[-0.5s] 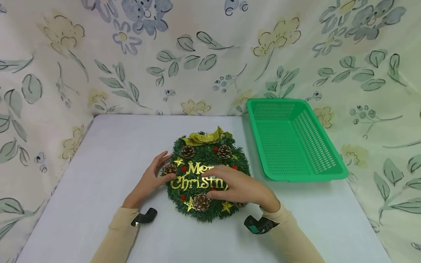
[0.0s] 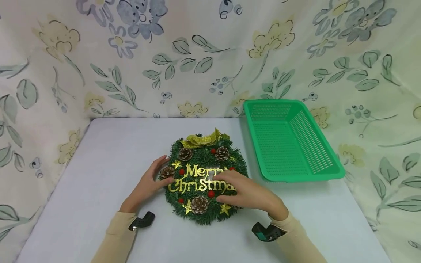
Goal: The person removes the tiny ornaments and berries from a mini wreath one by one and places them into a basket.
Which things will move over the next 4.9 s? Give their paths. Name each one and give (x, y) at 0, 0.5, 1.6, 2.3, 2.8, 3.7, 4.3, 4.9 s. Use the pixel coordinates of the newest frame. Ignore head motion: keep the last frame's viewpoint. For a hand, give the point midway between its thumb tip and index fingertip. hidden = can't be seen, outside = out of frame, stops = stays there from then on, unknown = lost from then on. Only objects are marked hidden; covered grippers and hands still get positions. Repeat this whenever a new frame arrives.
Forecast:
white-tipped brown pine cone: (238, 200) (238, 200) (238, 200) (238, 200) (238, 200) (239, 201) (239, 198) (236, 190)
right hand: (213, 190) (235, 193) (235, 201) (235, 202) (235, 203) (236, 204) (235, 201) (233, 192)

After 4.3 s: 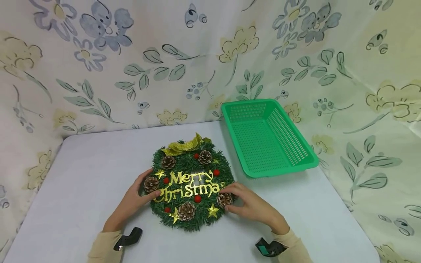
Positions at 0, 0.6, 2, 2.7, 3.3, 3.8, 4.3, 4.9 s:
white-tipped brown pine cone: (225, 199) (221, 192) (215, 167) (219, 160) (227, 152) (232, 148) (234, 142) (237, 132)
right hand: (222, 202) (218, 194) (213, 170) (218, 162) (226, 154) (230, 150) (233, 142) (236, 132)

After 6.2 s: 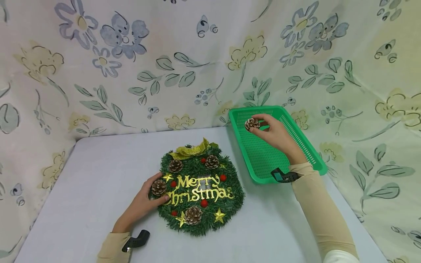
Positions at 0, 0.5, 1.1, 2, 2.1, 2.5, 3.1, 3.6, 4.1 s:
white-tipped brown pine cone: (252, 125) (253, 123) (255, 123) (250, 131) (249, 132) (247, 136) (247, 139) stops
right hand: (251, 123) (252, 122) (255, 121) (249, 130) (249, 131) (247, 134) (246, 138) (245, 141) (245, 143)

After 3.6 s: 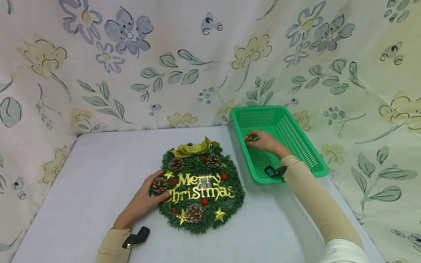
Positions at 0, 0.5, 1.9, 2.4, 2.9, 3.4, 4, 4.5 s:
right hand: (246, 140) (246, 142) (248, 137) (249, 128) (243, 124) (232, 127) (220, 142) (211, 157)

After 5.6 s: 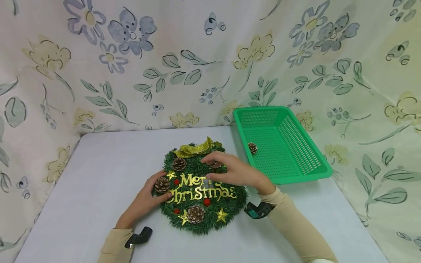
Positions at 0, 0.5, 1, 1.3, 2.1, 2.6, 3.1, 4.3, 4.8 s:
right hand: (203, 171) (197, 180) (192, 189) (191, 192) (189, 199) (188, 205) (186, 210) (188, 217) (189, 222)

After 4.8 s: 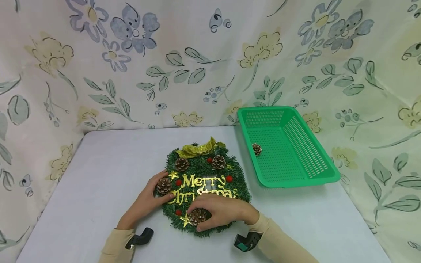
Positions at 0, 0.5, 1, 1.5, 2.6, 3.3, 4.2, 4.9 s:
white-tipped brown pine cone: (198, 216) (198, 217) (198, 217) (198, 217) (198, 213) (198, 203) (205, 197) (209, 189)
right hand: (190, 224) (190, 223) (190, 221) (190, 223) (190, 218) (191, 208) (198, 200) (202, 192)

